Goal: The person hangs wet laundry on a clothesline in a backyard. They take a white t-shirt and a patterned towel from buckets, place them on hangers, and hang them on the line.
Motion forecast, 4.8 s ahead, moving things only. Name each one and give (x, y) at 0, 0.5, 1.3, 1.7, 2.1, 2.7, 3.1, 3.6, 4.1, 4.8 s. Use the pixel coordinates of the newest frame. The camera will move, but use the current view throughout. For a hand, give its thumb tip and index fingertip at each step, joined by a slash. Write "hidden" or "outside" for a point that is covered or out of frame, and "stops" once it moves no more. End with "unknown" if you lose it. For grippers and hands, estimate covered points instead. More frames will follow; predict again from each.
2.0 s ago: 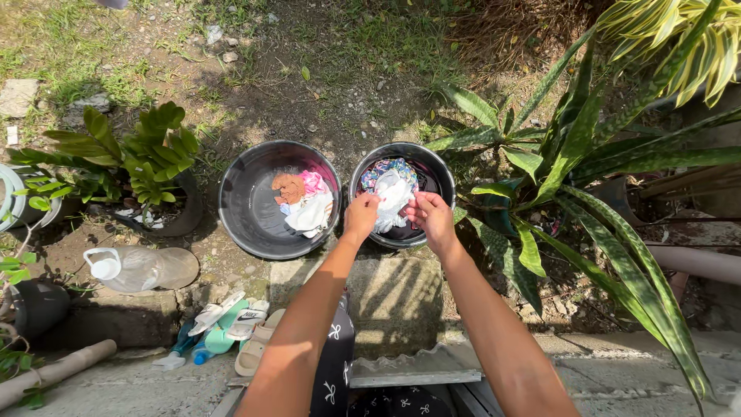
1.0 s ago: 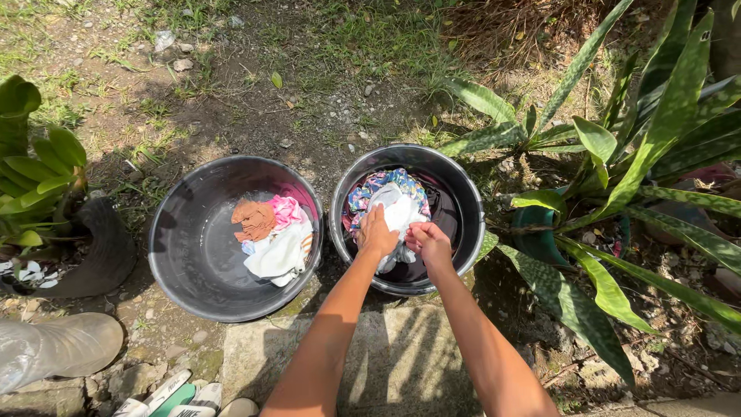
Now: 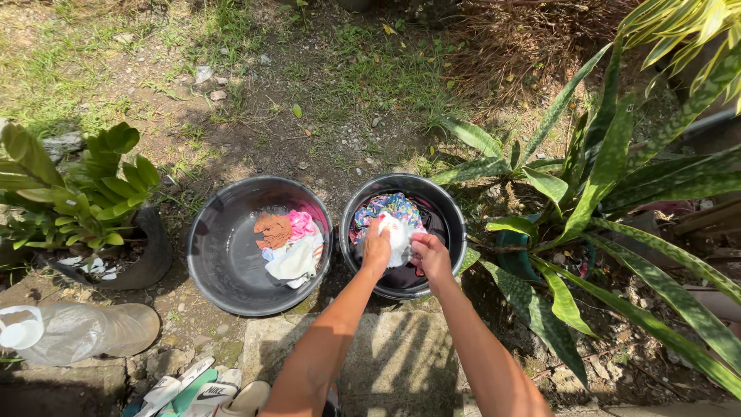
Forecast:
gray fleece pants with pink and white print: (394, 237) (407, 195) outside outside outside outside outside hidden hidden hidden
left hand: (386, 228)/(382, 216) (395, 174)/(399, 168) outside outside outside outside outside outside (635, 102)/(576, 23) unknown
right hand: (415, 243)/(414, 238) (422, 218)/(434, 198) outside/(530, 51) outside outside outside unknown

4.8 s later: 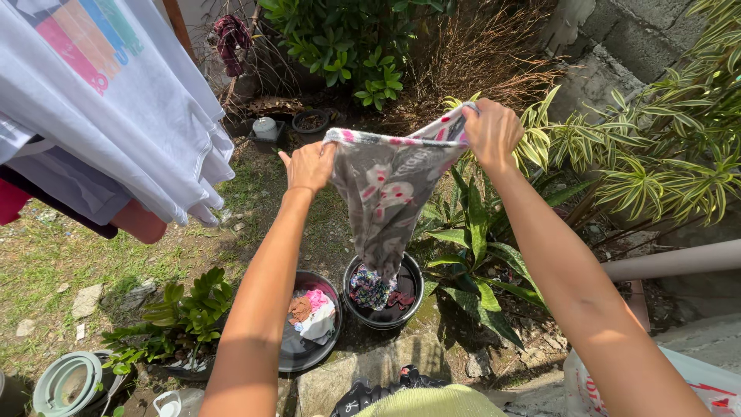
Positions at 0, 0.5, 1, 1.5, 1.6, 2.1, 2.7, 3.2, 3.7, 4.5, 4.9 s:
gray fleece pants with pink and white print: (388, 191) (374, 186) (373, 207) (378, 186) (382, 180) (400, 186) (438, 208) (482, 185) (547, 175) (625, 163) (667, 159)
left hand: (330, 141)/(329, 164) (346, 119)/(347, 115) (385, 136)/(360, 103) (405, 212)/(349, 171) (396, 193)/(369, 166) (384, 169)/(374, 142) (469, 123)/(455, 74) (510, 83)/(539, 25) outside outside outside
right hand: (468, 107)/(474, 114) (413, 105)/(409, 113) (386, 127)/(384, 120) (403, 110)/(396, 104) (411, 107)/(404, 100) (466, 122)/(461, 118) (528, 140)/(526, 111) (594, 140)/(601, 74) outside unknown

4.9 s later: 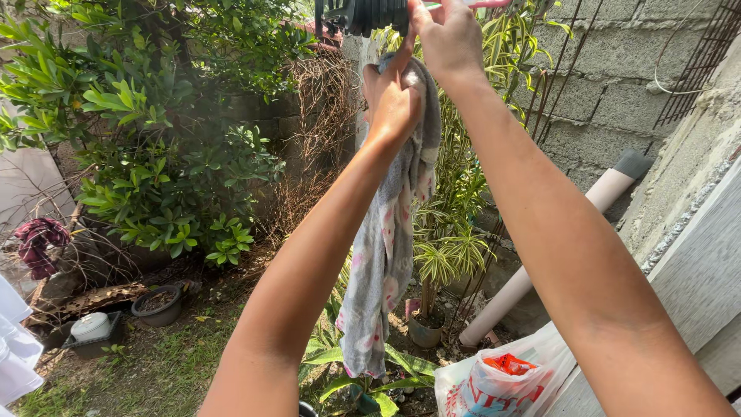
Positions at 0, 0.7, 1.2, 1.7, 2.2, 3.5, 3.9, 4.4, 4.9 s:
gray fleece pants with pink and white print: (382, 232) (374, 217) (379, 217) (383, 210) (379, 207) (377, 259) (355, 296) (310, 341) (263, 390)
white plastic hanger: hidden outside outside outside outside (415, 74) (379, 153) (316, 223) (262, 289)
left hand: (408, 84)/(409, 29) (397, 74)/(399, 6) (399, 74)/(398, 3) (406, 68)/outside (403, 72)/outside (395, 137)/(408, 92) (360, 200)/(376, 169) (313, 228)/(320, 232) (273, 294)/(270, 295)
right hand: (415, 5)/(421, 2) outside outside outside outside (426, 97)/(416, 111) (390, 179)/(381, 190) (335, 260)/(331, 269) (282, 333)/(280, 339)

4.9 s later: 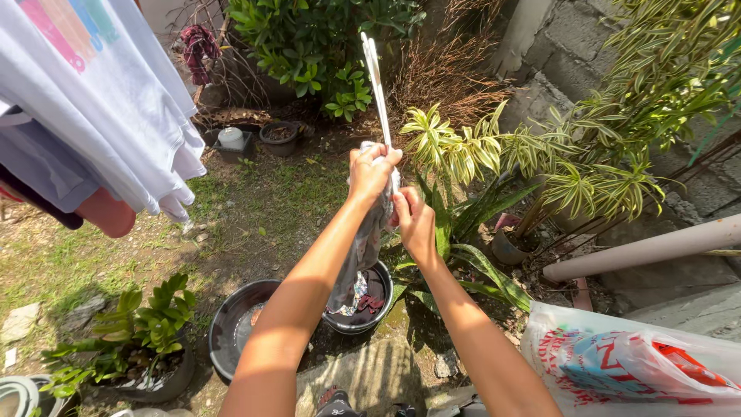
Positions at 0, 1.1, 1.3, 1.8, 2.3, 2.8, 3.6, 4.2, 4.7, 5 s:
gray fleece pants with pink and white print: (366, 237) (317, 251) (298, 262) (297, 231) (291, 231) (270, 239) (287, 234) (307, 191) (298, 196) (299, 202)
white plastic hanger: (388, 145) (339, 185) (337, 198) (326, 216) (320, 188) (277, 173) (311, 141) (330, 122) (346, 126) (356, 133)
left hand: (397, 154)/(392, 154) (327, 227)/(319, 221) (299, 231)/(302, 218) (273, 210)/(265, 189) (267, 225)/(257, 210) (253, 249)/(247, 238) (268, 184)/(269, 178) (289, 92)/(293, 102) (289, 97)/(293, 107) (286, 99)/(289, 103)
right hand: (398, 195)/(393, 200) (329, 199)/(326, 194) (333, 215)/(331, 212) (324, 224)/(322, 218) (312, 192)/(310, 188) (273, 194)/(269, 190) (305, 169)/(309, 158) (333, 145)/(333, 142) (346, 143)/(339, 145) (358, 146)/(355, 141)

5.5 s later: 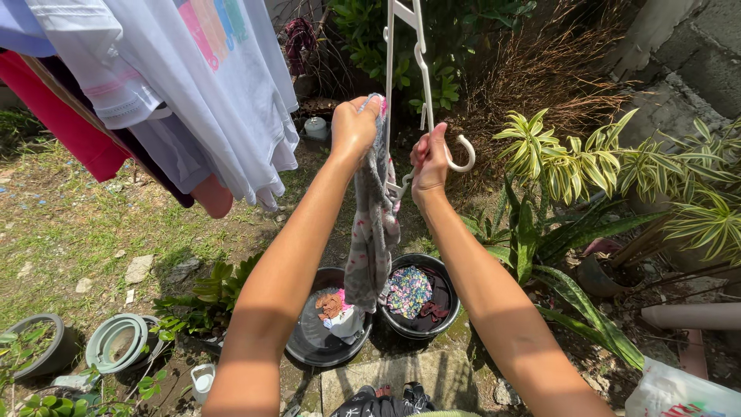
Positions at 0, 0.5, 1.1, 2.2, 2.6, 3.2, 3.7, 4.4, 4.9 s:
gray fleece pants with pink and white print: (373, 208) (368, 193) (371, 220) (405, 217) (396, 218) (392, 210) (398, 206) (386, 193) (389, 192)
white plastic hanger: (415, 110) (405, 140) (382, 171) (398, 154) (388, 155) (389, 141) (402, 126) (385, 119) (376, 114)
left hand: (377, 100)/(380, 107) (324, 54)/(338, 59) (301, 112)/(299, 114) (343, 154)/(336, 147) (324, 161)/(334, 133) (358, 141)/(345, 107) (394, 118)/(388, 116) (371, 109)/(376, 96) (364, 107)/(365, 99)
right hand: (447, 126)/(425, 149) (438, 151)/(431, 172) (404, 160)/(418, 184) (383, 127)/(401, 137) (377, 138)/(394, 153) (380, 127)/(398, 146) (415, 128)/(413, 109) (497, 107)/(490, 113) (498, 103)/(489, 111)

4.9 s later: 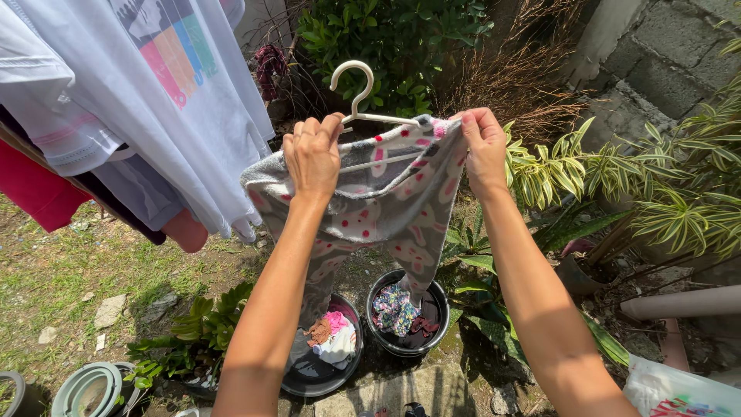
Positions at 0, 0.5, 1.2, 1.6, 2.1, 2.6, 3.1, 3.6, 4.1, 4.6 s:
gray fleece pants with pink and white print: (370, 208) (372, 208) (369, 208) (370, 214) (365, 221) (368, 223) (378, 220) (375, 222) (349, 228) (344, 218)
white plastic hanger: (351, 133) (362, 127) (367, 132) (369, 134) (361, 139) (360, 151) (357, 146) (353, 145) (319, 157) (318, 146)
left hand: (339, 128)/(339, 120) (353, 119)/(349, 119) (356, 125)/(353, 121) (357, 126)/(353, 127) (346, 129)/(345, 129) (332, 144)/(315, 121) (304, 147)/(293, 136) (318, 154)/(294, 130) (331, 151)/(325, 155) (333, 145)/(319, 150)
right hand: (468, 115)/(460, 123) (424, 131)/(455, 114) (437, 115)/(438, 114) (441, 132)/(435, 121) (411, 148)/(413, 131) (392, 154)/(398, 158) (391, 153)/(394, 160) (385, 155)/(388, 163) (352, 165)/(354, 171) (353, 153)/(354, 159)

